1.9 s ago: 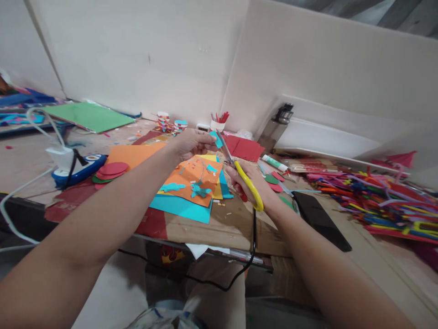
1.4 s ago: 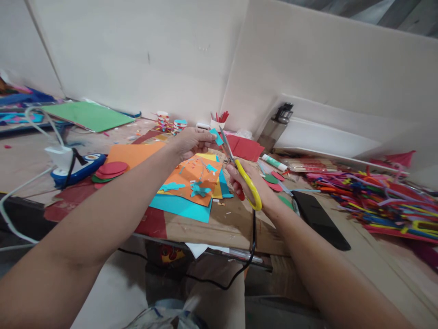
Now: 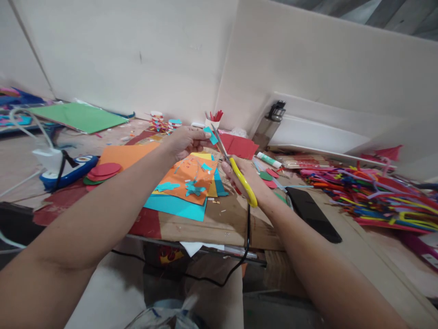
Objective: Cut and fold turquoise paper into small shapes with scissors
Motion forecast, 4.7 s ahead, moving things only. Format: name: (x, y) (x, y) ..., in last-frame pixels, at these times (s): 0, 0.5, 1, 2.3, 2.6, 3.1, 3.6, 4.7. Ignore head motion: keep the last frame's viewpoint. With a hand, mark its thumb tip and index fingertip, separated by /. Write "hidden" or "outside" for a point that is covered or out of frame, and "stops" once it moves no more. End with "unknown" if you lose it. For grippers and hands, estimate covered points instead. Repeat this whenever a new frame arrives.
scissors with yellow and red handles: (230, 161) (230, 161) (230, 162) (230, 162) (229, 162) (246, 151) (250, 149) (250, 154)
small turquoise paper piece: (211, 135) (212, 137) (212, 138) (216, 142) (217, 143) (224, 146) (229, 151) (230, 150)
left hand: (213, 136)/(210, 137) (213, 138)/(209, 139) (213, 138)/(210, 140) (218, 142)/(214, 145) (218, 143)/(214, 144) (226, 144)/(222, 147) (233, 153)/(226, 156) (232, 150)/(233, 148)
right hand: (220, 164)/(230, 174) (222, 163)/(229, 175) (219, 167)/(229, 176) (220, 168)/(229, 175) (219, 168)/(230, 177) (234, 149)/(237, 150) (232, 155)/(243, 143) (233, 159)/(237, 152)

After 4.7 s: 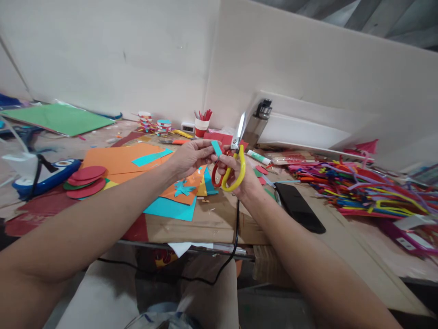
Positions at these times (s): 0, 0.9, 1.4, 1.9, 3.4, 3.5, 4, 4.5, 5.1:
scissors with yellow and red handles: (235, 152) (238, 145) (239, 146) hidden (231, 150) (229, 154) (225, 156) (224, 156) (221, 157)
small turquoise paper piece: (216, 148) (215, 155) (218, 159) (209, 150) (215, 153) (214, 158) (214, 163) (205, 141) (205, 141)
left hand: (218, 147)/(219, 146) (219, 156)/(216, 158) (226, 157)/(224, 161) (216, 147)/(210, 152) (218, 153)/(212, 154) (215, 161)/(212, 159) (219, 159)/(212, 163) (206, 136)/(203, 140) (206, 136)/(204, 140)
right hand: (219, 156)/(224, 150) (220, 150)/(232, 141) (223, 149)/(234, 142) unknown

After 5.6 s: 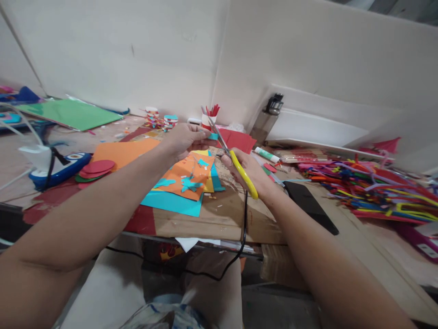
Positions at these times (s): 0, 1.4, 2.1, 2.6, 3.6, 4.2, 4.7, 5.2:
scissors with yellow and red handles: (229, 154) (254, 146) (250, 143) (234, 150) (231, 154) (234, 152) (231, 152) (247, 148)
small turquoise paper piece: (213, 136) (232, 154) (231, 155) (218, 133) (211, 137) (218, 135) (216, 133) (221, 141)
left hand: (213, 132)/(211, 135) (227, 158)/(230, 156) (233, 149)/(227, 156) (220, 129)/(215, 138) (211, 135)/(208, 139) (218, 132)/(217, 139) (218, 131)/(214, 137) (222, 139)/(218, 144)
right hand: (221, 156)/(231, 166) (234, 148)/(241, 141) (235, 148)/(241, 138) (225, 154)/(230, 161) (222, 160)/(231, 169) (225, 151)/(229, 162) (222, 154)/(228, 165) (228, 150)/(237, 146)

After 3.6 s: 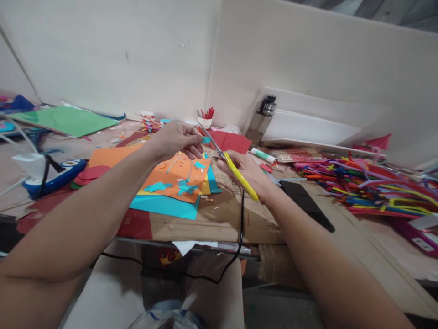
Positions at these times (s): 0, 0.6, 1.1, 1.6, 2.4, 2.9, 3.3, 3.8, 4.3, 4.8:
scissors with yellow and red handles: (225, 156) (229, 154) (226, 154) (242, 149) (251, 149) (246, 151) (231, 156) (222, 172) (220, 174) (218, 171)
small turquoise paper piece: (206, 140) (212, 137) (211, 136) (215, 143) (224, 156) (215, 145) (214, 141) (180, 169) (170, 168) (160, 181)
left hand: (206, 138)/(203, 142) (212, 135)/(211, 141) (212, 134)/(209, 140) (216, 141)/(213, 146) (223, 155)/(219, 158) (213, 145)/(210, 150) (212, 142)/(207, 146) (178, 165)/(178, 159) (164, 169)/(164, 169) (154, 178)/(154, 179)
right hand: (216, 162)/(226, 170) (219, 154)/(224, 164) (217, 156)/(224, 166) (223, 152)/(232, 148) (230, 155)/(238, 146) (229, 146)/(232, 152) (224, 162)/(223, 160) (221, 175)/(226, 171) (221, 178)/(223, 175) (220, 177)/(223, 175)

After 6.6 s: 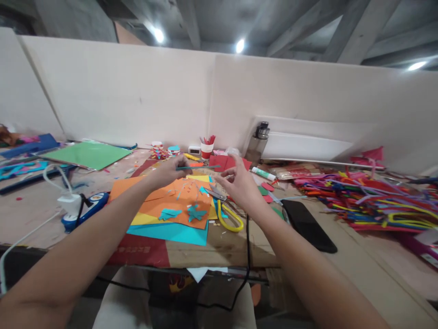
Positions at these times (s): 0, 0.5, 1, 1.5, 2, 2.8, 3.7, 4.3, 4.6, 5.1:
long turquoise paper strip: (197, 168) (206, 165) (199, 169) (198, 176) (201, 177) (200, 177) (200, 177) (210, 169) (211, 172) (206, 173)
left hand: (191, 172)/(188, 170) (195, 172)/(197, 160) (194, 170)/(194, 170) (199, 174)/(206, 177) (201, 175)/(209, 179) (203, 176)/(210, 182) (207, 179)/(215, 185) (197, 169)/(206, 174) stops
right hand: (217, 178)/(222, 160) (228, 171)/(221, 166) (213, 180)/(215, 164) (208, 183)/(204, 181) (208, 182)/(207, 184) (209, 180)/(208, 184) (208, 179)/(213, 186) (216, 176)/(226, 162) (218, 177)/(228, 157) (213, 182)/(214, 175)

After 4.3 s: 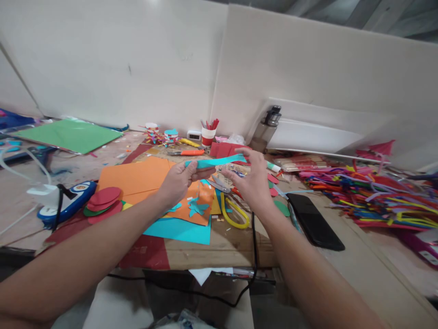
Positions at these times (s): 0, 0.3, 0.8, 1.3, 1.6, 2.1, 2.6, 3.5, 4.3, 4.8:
long turquoise paper strip: (220, 162) (223, 166) (216, 168) (210, 167) (208, 167) (209, 168) (210, 169) (205, 167) (201, 170) (200, 170)
left hand: (201, 160)/(210, 165) (202, 162)/(208, 165) (203, 163)/(210, 166) (204, 164)/(210, 166) (208, 169)/(208, 167) (207, 165)/(204, 165) (208, 167)/(204, 163) (206, 166)/(205, 167) (212, 173)/(207, 166) (211, 172)/(208, 168)
right hand: (223, 168)/(235, 151) (225, 169)/(238, 146) (220, 174)/(221, 166) (221, 171)/(224, 172) (217, 173)/(219, 173) (217, 168)/(221, 173) (218, 168)/(225, 175) (220, 170)/(226, 174) (217, 170)/(225, 176) (215, 173)/(223, 178)

